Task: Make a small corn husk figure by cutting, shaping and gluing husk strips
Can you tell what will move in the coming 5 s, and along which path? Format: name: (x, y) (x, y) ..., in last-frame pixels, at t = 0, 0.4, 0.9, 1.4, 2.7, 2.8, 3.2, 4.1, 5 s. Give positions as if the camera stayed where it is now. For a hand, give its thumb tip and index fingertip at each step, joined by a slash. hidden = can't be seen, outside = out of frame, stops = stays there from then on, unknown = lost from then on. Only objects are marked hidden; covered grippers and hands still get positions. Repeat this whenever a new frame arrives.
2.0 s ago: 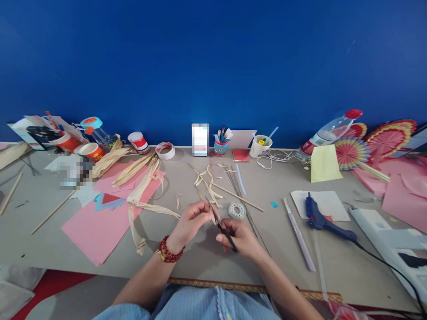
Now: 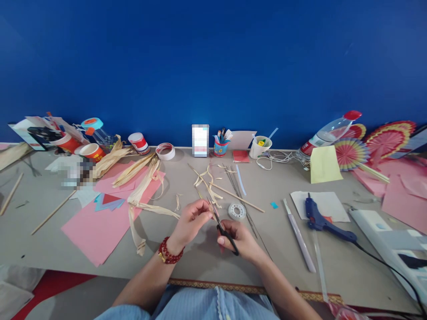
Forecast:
black-handled scissors: (220, 228) (220, 227) (220, 227) (220, 227) (237, 211) (234, 213) (235, 213) (241, 215) (239, 219)
small pointed corn husk piece: (213, 212) (213, 212) (213, 212) (212, 212) (217, 216) (219, 217) (217, 224) (220, 219) (221, 218)
left hand: (212, 212)/(212, 218) (213, 212)/(213, 218) (213, 212)/(212, 218) (212, 212)/(213, 218) (214, 214)/(216, 215) (213, 216)/(216, 217) (215, 223)/(220, 226) (217, 214)/(214, 219) (218, 212)/(215, 217)
right hand: (217, 240)/(223, 240) (217, 240)/(222, 240) (216, 239)/(224, 240) (215, 239)/(225, 240) (222, 218)/(223, 224) (223, 219)/(222, 226) (224, 222)/(225, 231) (225, 219)/(226, 225) (223, 220)/(225, 226)

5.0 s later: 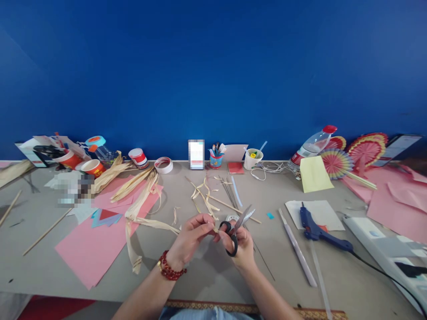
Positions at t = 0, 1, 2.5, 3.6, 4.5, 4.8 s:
black-handled scissors: (234, 229) (219, 234) (225, 226) (240, 219) (231, 219) (228, 221)
small pointed corn husk piece: (216, 229) (189, 196) hidden (189, 196) (189, 196) hidden
small corn husk piece: hidden hidden (212, 176) (218, 226) (189, 190) hidden
left hand: (213, 223)/(210, 228) (188, 191)/(187, 191) (212, 174)/(212, 176) (216, 226)/(213, 228) (190, 186)/(188, 190) (212, 178)/(214, 180)
right hand: (219, 231)/(221, 238) (209, 241)/(213, 245) (212, 235)/(218, 237) (221, 223)/(224, 222) (214, 226)/(219, 226) (212, 229)/(217, 227)

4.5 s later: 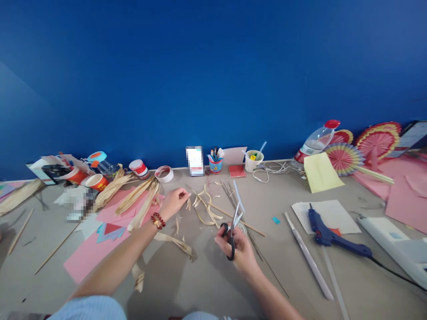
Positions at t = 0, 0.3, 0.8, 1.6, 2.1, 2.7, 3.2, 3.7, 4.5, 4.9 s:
black-handled scissors: (232, 228) (230, 230) (231, 229) (228, 229) (230, 229) (230, 227) (229, 226) (230, 225) (226, 236) (225, 238)
small petal-shaped corn husk piece: hidden hidden hidden hidden hidden hidden hidden (218, 175) (204, 240) (203, 248)
left hand: (190, 194)/(189, 198) (213, 184)/(215, 186) (217, 182)/(217, 185) (217, 179)/(217, 183) (221, 182)/(219, 182) (216, 177)/(216, 180) (221, 181)/(220, 175) (217, 177)/(219, 180) (200, 238)/(203, 241) (198, 244)/(203, 239)
right hand: (215, 238)/(220, 236) (213, 241)/(219, 237) (216, 237)/(221, 234) (215, 238)/(220, 235) (216, 235)/(221, 234) (215, 235)/(221, 233) (215, 235)/(220, 233) (215, 234)/(221, 233) (211, 246)/(212, 242) (206, 253)/(209, 247)

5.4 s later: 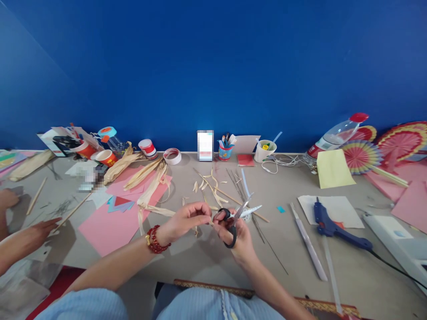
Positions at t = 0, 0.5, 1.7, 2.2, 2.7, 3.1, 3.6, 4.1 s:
black-handled scissors: (234, 219) (235, 217) (228, 217) (215, 226) (221, 223) (236, 222) (228, 232) (234, 224)
small petal-shaped corn husk piece: (213, 221) (210, 219) (203, 184) (208, 197) (190, 180) (228, 216) (219, 216) (221, 219)
left hand: (212, 218)/(207, 222) (206, 211)/(202, 214) (203, 183)/(201, 186) (204, 199)/(203, 206) (191, 185)/(191, 191) (227, 223)/(226, 229) (218, 220)/(218, 224) (218, 223)/(218, 229)
right hand: (213, 226)/(220, 221) (217, 223)/(223, 219) (214, 222)/(218, 221) (209, 232)/(208, 235) (215, 229)/(211, 229) (225, 233)/(224, 239) (220, 240)/(220, 243) (219, 233)/(223, 226)

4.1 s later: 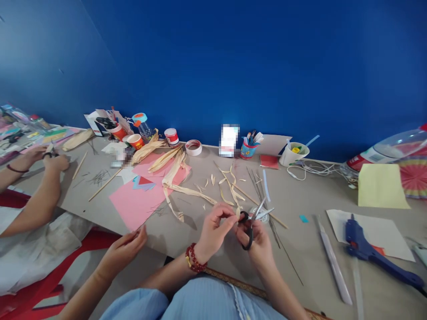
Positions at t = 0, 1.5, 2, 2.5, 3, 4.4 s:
small petal-shaped corn husk piece: (238, 213) (228, 215) stops
bunch of short thin wires: hidden (163, 201) (182, 199) (163, 209) (173, 221) (187, 212)
left hand: (235, 216)/(234, 222) (163, 199)/(163, 202) (175, 196)/(177, 197) (156, 210)/(155, 208) (167, 220)/(167, 224) (182, 210)/(183, 202)

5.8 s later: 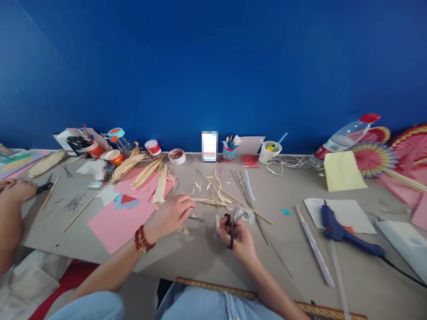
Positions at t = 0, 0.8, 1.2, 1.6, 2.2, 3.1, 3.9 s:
black-handled scissors: (232, 225) (234, 225) (222, 226) stops
small petal-shaped corn husk piece: (218, 220) (218, 219) (214, 208) stops
bunch of short thin wires: (196, 218) (183, 212) stops
left hand: (194, 210)/(197, 213) (219, 222)/(216, 227) (213, 212)/(210, 217) stops
right hand: (218, 228)/(223, 225) (219, 229)/(222, 225) (215, 238)/(217, 238) (215, 242)/(219, 243) (215, 245)/(219, 247) (214, 245)/(221, 248) (218, 242)/(222, 248)

